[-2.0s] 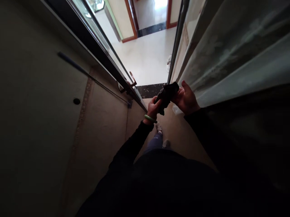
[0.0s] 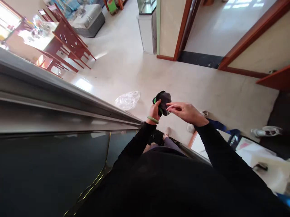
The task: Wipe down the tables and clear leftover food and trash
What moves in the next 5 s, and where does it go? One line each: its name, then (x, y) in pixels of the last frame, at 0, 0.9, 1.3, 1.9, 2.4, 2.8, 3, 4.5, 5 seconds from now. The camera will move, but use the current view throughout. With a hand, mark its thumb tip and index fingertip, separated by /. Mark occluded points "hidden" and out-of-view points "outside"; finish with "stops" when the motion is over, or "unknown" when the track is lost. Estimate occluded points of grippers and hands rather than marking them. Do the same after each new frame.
green and dark gray cleaning cloth: (163, 101) (166, 116) (167, 112) (164, 109) (157, 110) (163, 109) (160, 109) (151, 111) (144, 115)
left hand: (161, 98)/(163, 99) (153, 104)/(159, 110) (159, 111)/(157, 107) (147, 104)/(144, 105) (154, 106)/(154, 108) (165, 107)/(164, 110) (160, 104)/(162, 112) unknown
right hand: (168, 109)/(165, 109) (159, 116)/(154, 112) (171, 115)/(171, 112) (180, 100)/(179, 99) (153, 120)/(153, 120) (165, 98)/(155, 106) (159, 104)/(155, 109) (144, 109)/(150, 116) (141, 113)/(136, 99)

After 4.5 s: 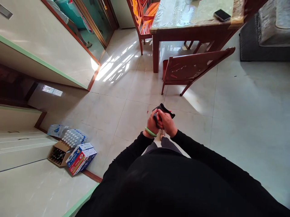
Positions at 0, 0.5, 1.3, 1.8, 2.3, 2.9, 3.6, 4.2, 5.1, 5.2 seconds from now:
green and dark gray cleaning cloth: (162, 113) (152, 116) (184, 105) (176, 59) (179, 39) (219, 37) (206, 10) (216, 40) (188, 16) (183, 29)
right hand: (157, 108)/(158, 119) (150, 112)/(150, 98) (203, 87)/(174, 96) (201, 65)/(184, 70) (185, 36)/(183, 39) (212, 35)/(218, 38) (204, 12)/(205, 9) (211, 45)/(208, 42) (189, 23)/(186, 20) (187, 31)/(182, 30)

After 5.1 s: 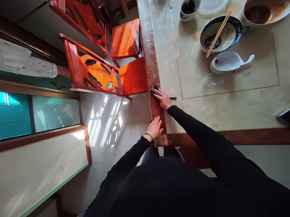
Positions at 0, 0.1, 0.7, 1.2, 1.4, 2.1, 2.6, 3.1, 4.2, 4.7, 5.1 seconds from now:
green and dark gray cleaning cloth: (155, 91) (158, 107) (190, 112) (182, 117) (253, 114) (254, 127) (174, 134) (173, 134) (222, 138) (217, 138) (194, 136)
left hand: (161, 130)/(163, 122) (161, 130)/(163, 122) (160, 123)/(162, 114) (159, 124)/(161, 111) (159, 124)/(162, 112) (159, 123)/(161, 111) (161, 122)/(163, 112) (178, 127)/(181, 117) (199, 141)/(207, 127) stops
right hand: (160, 97)/(154, 94) (163, 108)/(156, 107) (192, 117)/(185, 114) (186, 121)/(179, 117) (235, 120)/(234, 110) (240, 133)/(240, 123) (178, 139)/(172, 137) (177, 139)/(170, 136) (225, 144)/(223, 137) (214, 142)/(216, 137) (197, 135)/(194, 130)

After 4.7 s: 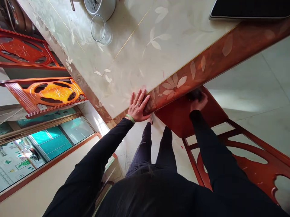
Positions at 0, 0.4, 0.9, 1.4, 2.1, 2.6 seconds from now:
green and dark gray cleaning cloth: (195, 96) (170, 105) (169, 109) (172, 104) hidden hidden
right hand: (193, 102)/(196, 95) (171, 104)/(168, 99) (174, 106)/(171, 104) (170, 106)/(166, 102) unknown

